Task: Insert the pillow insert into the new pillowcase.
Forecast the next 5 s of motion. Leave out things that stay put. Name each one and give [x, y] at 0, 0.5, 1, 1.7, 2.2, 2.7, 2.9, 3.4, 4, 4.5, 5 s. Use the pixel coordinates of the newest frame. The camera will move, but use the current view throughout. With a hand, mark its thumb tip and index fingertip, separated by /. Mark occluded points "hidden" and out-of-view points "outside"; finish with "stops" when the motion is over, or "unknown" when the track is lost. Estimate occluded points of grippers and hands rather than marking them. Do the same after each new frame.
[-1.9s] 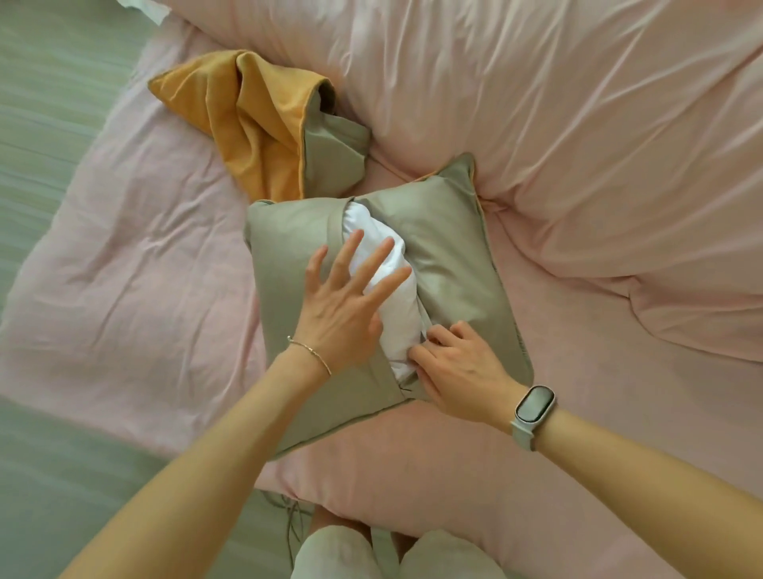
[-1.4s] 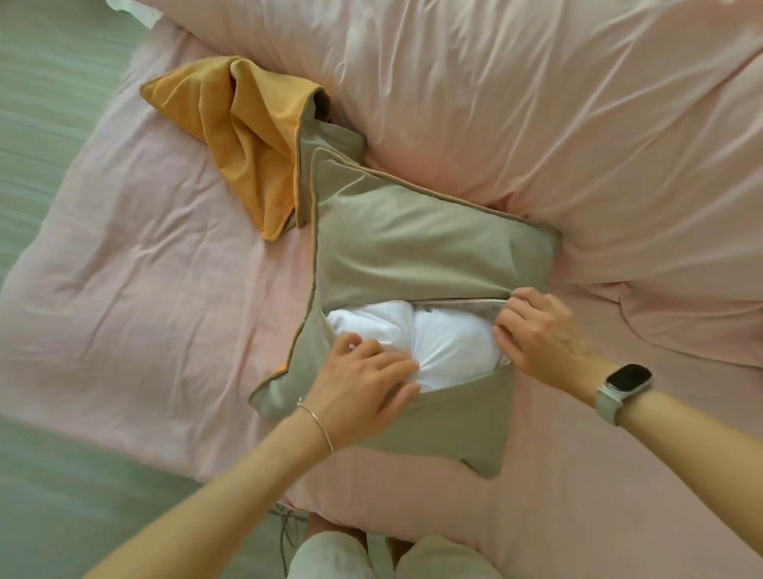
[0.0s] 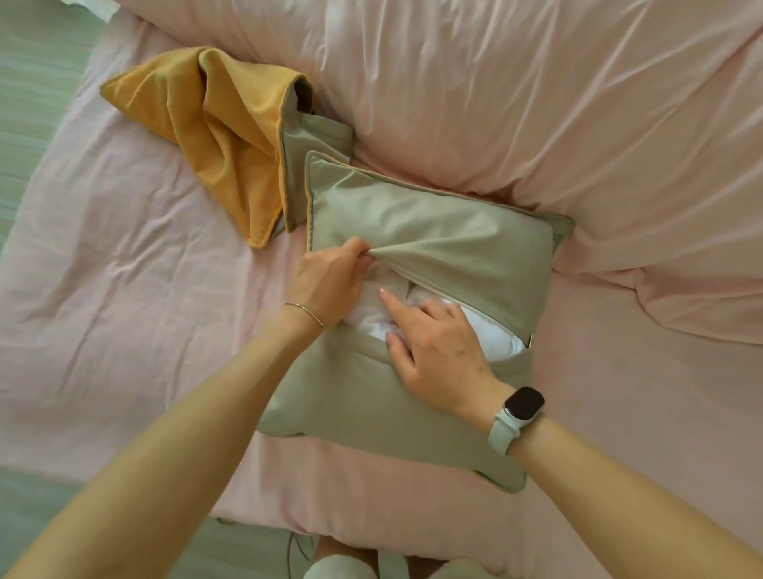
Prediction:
green zippered pillowcase: [411, 304] [406, 359] [381, 345] [383, 334] [410, 339] [401, 332] [384, 340] [400, 338] [387, 339] [383, 323] [371, 318]
white pillow insert: [423, 313] [420, 382] [401, 335] [403, 320] [391, 305] [418, 326] [373, 356] [365, 331] [389, 330] [385, 314] [379, 309]
left hand: [369, 250]/[362, 253] [364, 314]/[370, 325] [292, 276]/[285, 282] [306, 273]/[305, 264] [281, 235]/[275, 255] [248, 255]/[241, 246] [346, 327]/[334, 298] [327, 299]/[322, 295] [327, 280]/[318, 283] [303, 232]/[296, 249] [289, 230]/[289, 256]
right hand: [390, 329]/[387, 293] [418, 387]/[446, 423] [309, 330]/[314, 282] [314, 303]/[310, 270] [282, 309]/[298, 309] [297, 320]/[307, 290] [374, 331]/[380, 342] [371, 332]/[368, 327] [352, 353]/[374, 377] [303, 318]/[314, 290] [282, 295]/[293, 278]

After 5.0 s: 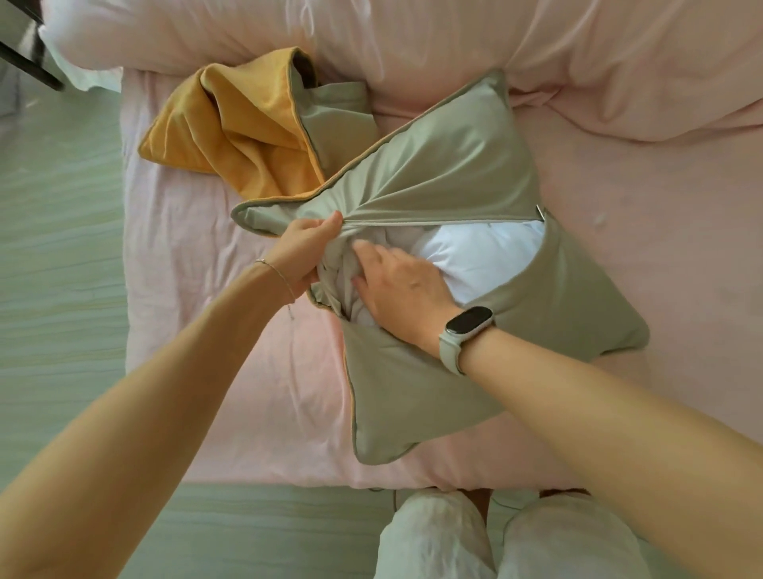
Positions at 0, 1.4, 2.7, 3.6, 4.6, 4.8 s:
green zippered pillowcase: [453, 269] [407, 234] [402, 270] [432, 296] [397, 307] [358, 338]
white pillow insert: [459, 257] [371, 215] [420, 227] [391, 278] [366, 297] [360, 300]
left hand: [342, 210]/[351, 235] [244, 201]/[239, 216] [281, 172]/[310, 189] [284, 311]/[290, 322] [256, 317]/[263, 329] [249, 281]/[254, 294]
right hand: [359, 276]/[363, 255] [275, 235]/[279, 235] [325, 241]/[327, 242] [288, 336]/[293, 329] [275, 337]/[276, 343] [267, 308]/[272, 331]

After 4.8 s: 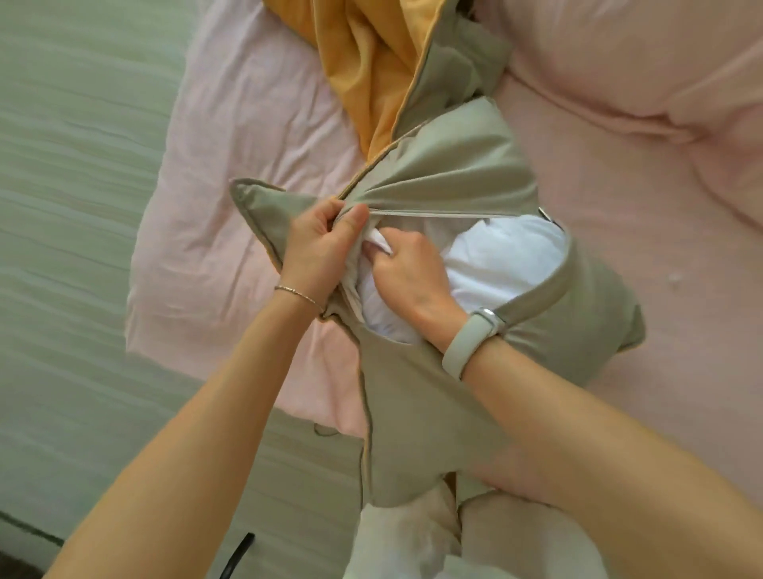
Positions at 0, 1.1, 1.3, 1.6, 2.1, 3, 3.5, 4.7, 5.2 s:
green zippered pillowcase: [459, 304] [537, 328] [530, 330] [523, 324] [514, 303] [467, 263] [465, 274] [458, 275] [460, 254]
white pillow insert: [477, 269] [563, 288] [556, 289] [541, 285] [495, 278] [430, 225] [458, 234] [450, 223] [443, 201]
left hand: [368, 202]/[368, 218] [447, 291]/[454, 275] [443, 240]/[445, 247] [423, 231]/[427, 239] [372, 220]/[379, 225] [353, 159]/[349, 167] [361, 152]/[352, 163] [359, 144]/[360, 153] [350, 136]/[352, 145]
right hand: [368, 237]/[370, 263] [447, 325]/[405, 266] [457, 310]/[455, 288] [445, 273]/[472, 285] [389, 249]/[392, 268] [334, 187]/[328, 186] [338, 213]/[325, 212] [323, 203]/[327, 172] [344, 169]/[343, 167]

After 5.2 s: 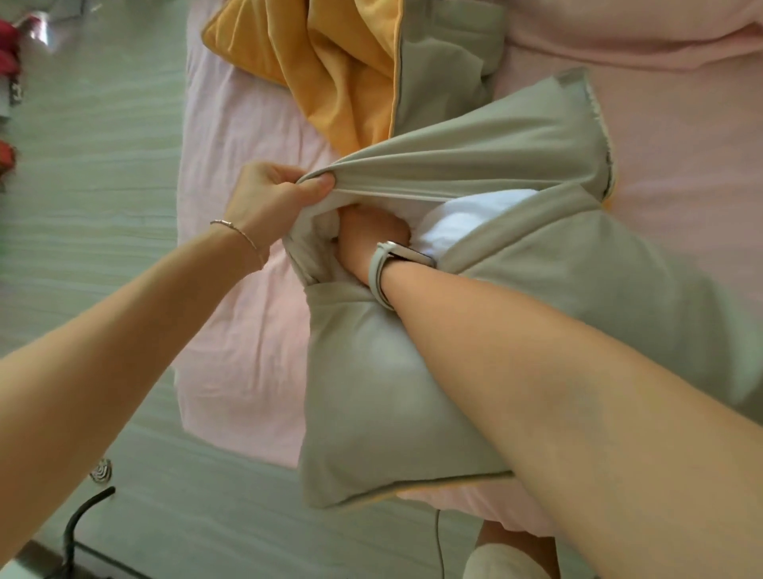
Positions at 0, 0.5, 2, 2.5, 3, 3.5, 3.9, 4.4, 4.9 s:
green zippered pillowcase: [495, 281] [476, 274] [457, 254] [447, 308] outside outside outside outside outside
white pillow insert: [459, 221] [459, 246] [430, 225] [445, 268] outside outside outside outside outside
left hand: [327, 179]/[329, 191] [325, 192]/[335, 198] [304, 176]/[293, 183] [357, 253]/[334, 219] [625, 446]/[592, 499] outside outside outside/[733, 257] [721, 219]/[708, 252]
right hand: [337, 213]/[338, 209] [335, 176]/[347, 171] [297, 218]/[298, 207] [509, 262]/[537, 201] outside outside outside outside [752, 327]/[708, 326]

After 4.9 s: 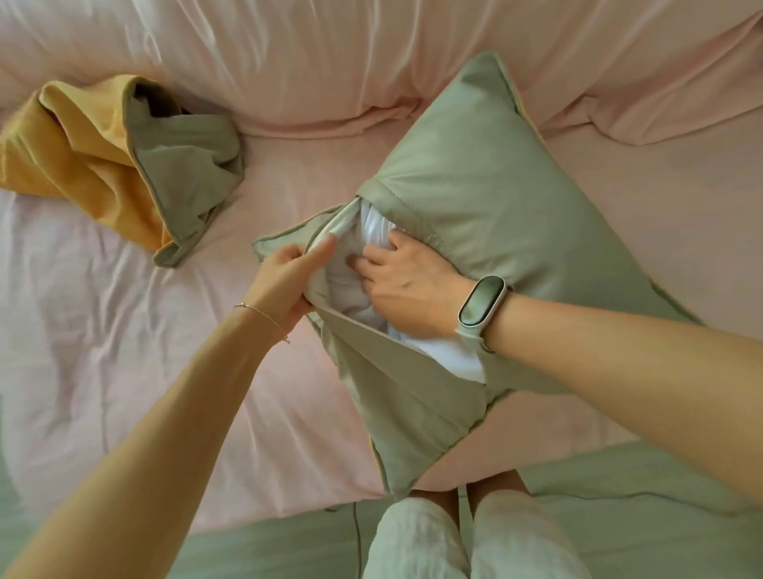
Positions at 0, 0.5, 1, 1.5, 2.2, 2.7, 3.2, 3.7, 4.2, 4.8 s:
green zippered pillowcase: [465, 275] [446, 263] [452, 263] [428, 253] [395, 253] [404, 247] [377, 259] [378, 279] [392, 308] [427, 276]
white pillow insert: [405, 304] [376, 340] [397, 324] [371, 343] [312, 337] [317, 264] [334, 265] [357, 266] [410, 264] [399, 242]
left hand: [331, 232]/[336, 252] [245, 238]/[250, 264] [254, 245]/[258, 274] [225, 264]/[233, 284] [210, 287]/[231, 287] [219, 279]/[241, 283] [220, 297]/[238, 298] [302, 286]/[303, 296] [365, 328]/[348, 377] [349, 208]/[333, 193]
right hand: [374, 288]/[378, 294] [318, 274]/[314, 270] [336, 300]/[348, 305] [295, 282]/[296, 287] [241, 308]/[237, 299] [290, 325]/[294, 318] [244, 307]/[233, 290] [365, 215]/[335, 197] [385, 120]/[386, 135] [434, 233]/[426, 203]

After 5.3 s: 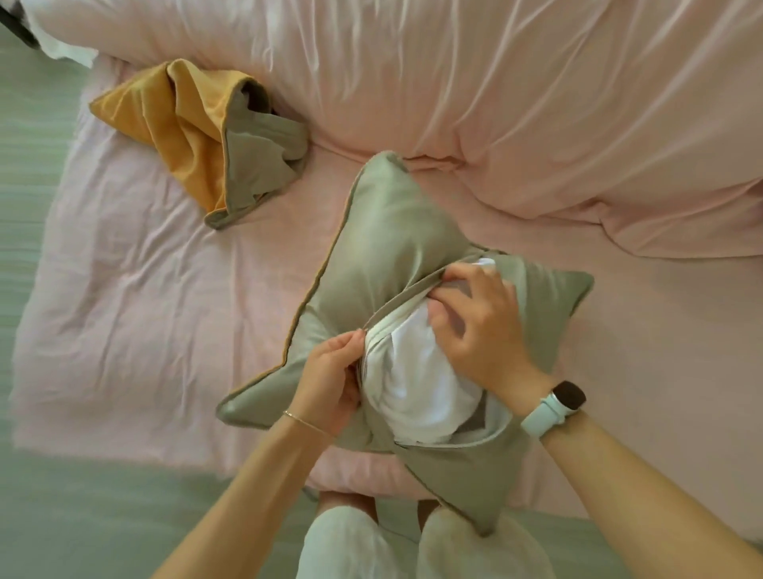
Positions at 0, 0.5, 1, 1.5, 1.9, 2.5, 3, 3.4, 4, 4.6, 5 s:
green zippered pillowcase: [411, 334] [418, 352] [433, 352] [431, 350] [423, 349] [413, 335] [404, 332] [395, 338] [391, 377] [402, 378] [391, 379]
white pillow insert: [423, 364] [396, 370] [392, 365] [397, 351] [379, 361] [357, 333] [352, 327] [349, 339] [362, 340] [380, 360] [382, 383]
left hand: [366, 335]/[380, 355] [388, 287]/[381, 270] [399, 297]/[374, 287] [339, 256]/[344, 277] [348, 276]/[341, 267] [300, 228]/[310, 216] [311, 233]/[302, 221] [308, 248]/[313, 240] [340, 261]/[346, 253] [355, 289]/[359, 288] [358, 304]/[361, 295]
right hand: [433, 296]/[432, 293] [395, 303]/[395, 309] [402, 324]/[398, 332] [418, 298]/[418, 318] [355, 285]/[378, 275] [350, 312]/[342, 291] [335, 260]/[342, 244] [345, 280]/[353, 278] [399, 324]/[389, 328] [353, 332]/[389, 270] [366, 325]/[384, 341]

